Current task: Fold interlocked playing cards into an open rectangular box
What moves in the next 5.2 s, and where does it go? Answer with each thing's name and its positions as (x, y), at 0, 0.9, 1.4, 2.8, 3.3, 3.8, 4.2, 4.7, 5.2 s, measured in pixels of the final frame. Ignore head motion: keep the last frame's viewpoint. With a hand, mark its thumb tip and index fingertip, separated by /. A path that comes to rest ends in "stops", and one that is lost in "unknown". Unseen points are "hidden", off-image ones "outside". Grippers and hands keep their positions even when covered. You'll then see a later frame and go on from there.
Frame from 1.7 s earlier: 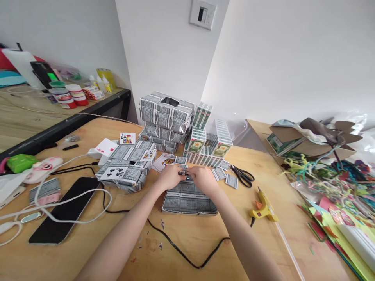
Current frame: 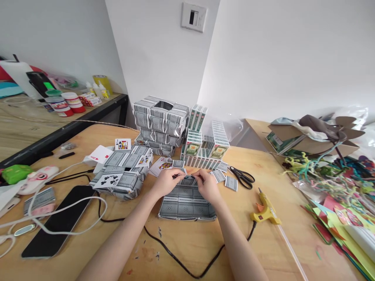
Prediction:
left hand: (184, 176)/(186, 177) (184, 180)/(186, 178) (185, 178)/(188, 178) (78, 235)/(60, 220) (73, 233)/(46, 217) (70, 236)/(60, 222) (72, 234)/(59, 218) unknown

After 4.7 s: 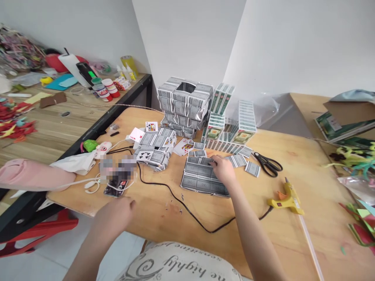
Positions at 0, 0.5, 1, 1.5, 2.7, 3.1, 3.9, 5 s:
open box of woven playing cards: (204, 177) (207, 179) (209, 180) (214, 179) (205, 176) (205, 176) (208, 171) (207, 171)
folded playing card piece: hidden hidden hidden hidden (218, 171) (218, 172) (217, 176) (222, 182)
right hand: (213, 163)/(210, 163) (213, 164)/(210, 157) (243, 185)/(243, 178) (228, 190)/(234, 177) (218, 171)/(213, 166) (216, 172)/(209, 168) (216, 173)/(219, 180) (224, 182)/(231, 188)

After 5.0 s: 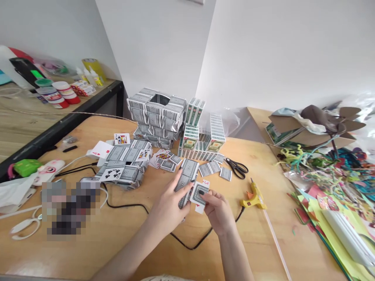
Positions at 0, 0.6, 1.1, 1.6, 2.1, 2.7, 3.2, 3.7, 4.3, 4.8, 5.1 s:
open box of woven playing cards: (186, 184) (188, 199) (188, 202) stops
folded playing card piece: (200, 194) (206, 171) (193, 173) (191, 179) stops
left hand: (187, 201)/(194, 183) (182, 180)/(192, 178) (186, 180)/(188, 178) (186, 181)/(184, 180) (186, 180)/(185, 181) (186, 180)/(184, 181) (185, 180)/(183, 181) (186, 177)/(189, 175) (186, 178)/(186, 178) stops
right hand: (202, 193)/(208, 199) (208, 176)/(206, 173) (199, 174)/(195, 174) (198, 177)/(192, 177) (202, 181)/(196, 181) (199, 181)/(195, 181) (197, 180)/(194, 182) (197, 178)/(192, 177) (200, 183)/(191, 175) stops

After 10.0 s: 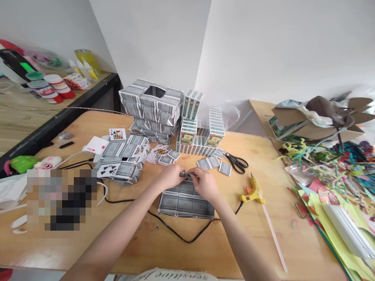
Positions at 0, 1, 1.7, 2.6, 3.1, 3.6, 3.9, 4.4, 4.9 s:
open box of woven playing cards: (186, 200) (186, 201) (186, 202) (183, 197) (191, 174) (191, 174) (193, 176) stops
folded playing card piece: (186, 176) (185, 176) (184, 178) (182, 177) (191, 183) (192, 184) (192, 186) (194, 187) (195, 187)
left hand: (185, 178)/(184, 176) (186, 177)/(184, 176) (183, 178)/(181, 178) (177, 176)/(181, 174) (174, 183)/(182, 177) (174, 186)/(188, 172) (175, 187)/(189, 173) (175, 193)/(192, 175) (170, 187)/(193, 175)
right hand: (192, 174)/(188, 174) (190, 177)/(186, 176) (191, 178)/(186, 177) (193, 180)/(188, 178) (185, 182)/(183, 178) (187, 185)/(188, 176) (187, 185)/(189, 175) (189, 184)/(189, 181) (188, 184)/(190, 186)

